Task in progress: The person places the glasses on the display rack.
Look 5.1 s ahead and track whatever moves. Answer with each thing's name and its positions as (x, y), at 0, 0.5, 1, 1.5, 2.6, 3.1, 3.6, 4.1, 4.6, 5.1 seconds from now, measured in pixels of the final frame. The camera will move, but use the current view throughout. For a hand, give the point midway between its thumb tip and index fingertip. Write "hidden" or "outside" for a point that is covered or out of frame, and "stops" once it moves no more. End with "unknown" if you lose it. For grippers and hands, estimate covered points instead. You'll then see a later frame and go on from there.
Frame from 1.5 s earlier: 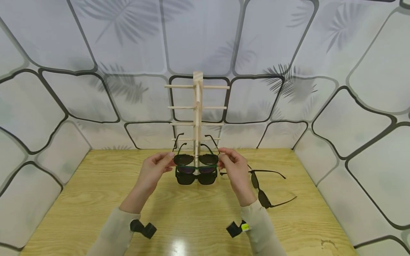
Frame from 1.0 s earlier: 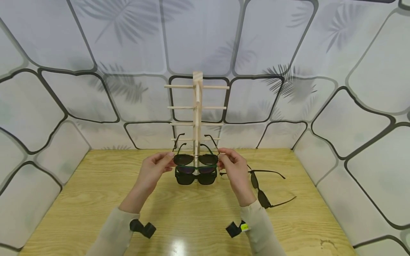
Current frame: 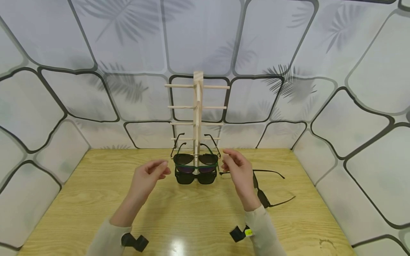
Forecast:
left hand: (168, 161) (185, 181) (211, 192) (227, 187) (247, 172) (249, 170) (250, 171) (253, 172) stops
right hand: (224, 154) (238, 163) (257, 179) (270, 191) (276, 203) (276, 204) (274, 202) (274, 202) (275, 204) (279, 204)

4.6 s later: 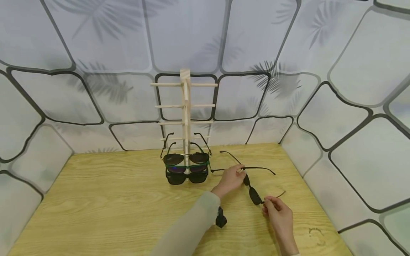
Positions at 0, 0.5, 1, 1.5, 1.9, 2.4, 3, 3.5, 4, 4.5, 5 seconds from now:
black plastic-framed sunglasses: (250, 186) (252, 189) (256, 192) (258, 192) (257, 189) (255, 185) (252, 181) (246, 176) (237, 170) (225, 169) (212, 166)
left hand: (245, 168) (244, 170) (243, 173) (245, 174) (242, 173) (238, 170) (233, 166) (225, 162) (214, 159) (200, 157) (185, 157)
right hand: (266, 198) (270, 198) (275, 196) (278, 192) (276, 186) (275, 179) (272, 172) (266, 165) (259, 158) (248, 154) (235, 151)

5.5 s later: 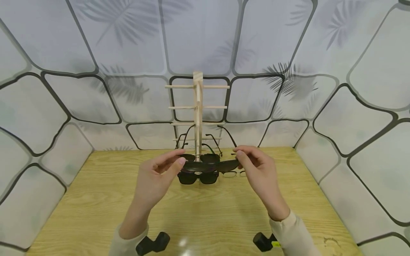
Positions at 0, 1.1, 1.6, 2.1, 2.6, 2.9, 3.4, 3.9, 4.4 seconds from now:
black plastic-framed sunglasses: (211, 166) (200, 148) (198, 144) stops
left hand: (185, 156) (174, 139) (173, 134) stops
right hand: (236, 151) (223, 136) (221, 131) (220, 129) stops

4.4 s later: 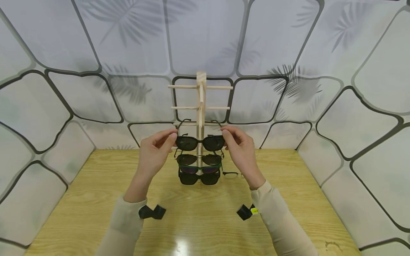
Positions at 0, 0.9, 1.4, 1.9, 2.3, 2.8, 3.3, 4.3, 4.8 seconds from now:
left hand: (176, 133) (174, 160) (193, 176) (217, 187) (230, 189) (235, 188) (234, 185) (233, 179) (234, 179)
right hand: (222, 130) (234, 139) (242, 145) (248, 150) (251, 154) (256, 159) (258, 163) (258, 170) (257, 172)

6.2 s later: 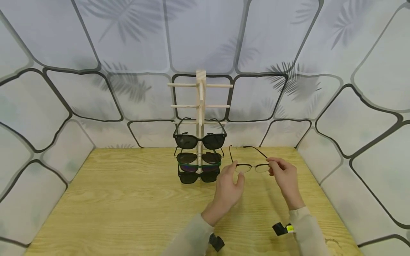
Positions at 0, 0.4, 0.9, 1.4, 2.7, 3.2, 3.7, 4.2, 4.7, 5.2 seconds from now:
clear-lens eyeglasses: (253, 167) (255, 163) (260, 160) (261, 155) (228, 146) (214, 140) (206, 134) (204, 127) (203, 122) (201, 120)
left hand: (239, 166) (239, 161) (240, 155) (239, 151) (203, 145) (189, 139) (182, 129) (181, 120) (179, 115) (178, 112)
right hand: (268, 160) (271, 155) (279, 151) (284, 146) (256, 137) (243, 133) (232, 127) (228, 121) (227, 116) (224, 114)

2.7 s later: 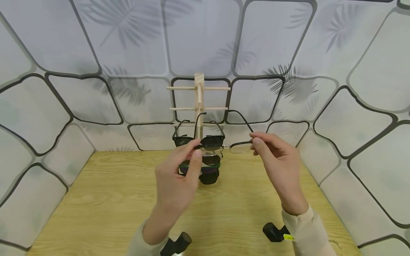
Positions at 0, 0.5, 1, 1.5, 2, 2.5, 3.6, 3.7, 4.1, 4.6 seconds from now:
clear-lens eyeglasses: (226, 147) (212, 142) (205, 135) (202, 129) (201, 124) stops
left hand: (201, 146) (187, 141) (181, 131) (180, 122) (178, 117) (177, 115) (178, 117) (178, 117) (173, 117) (161, 133)
right hand: (253, 138) (240, 134) (230, 129) (226, 122) (225, 118) (222, 116) (220, 118) (220, 118) (228, 117) (233, 134)

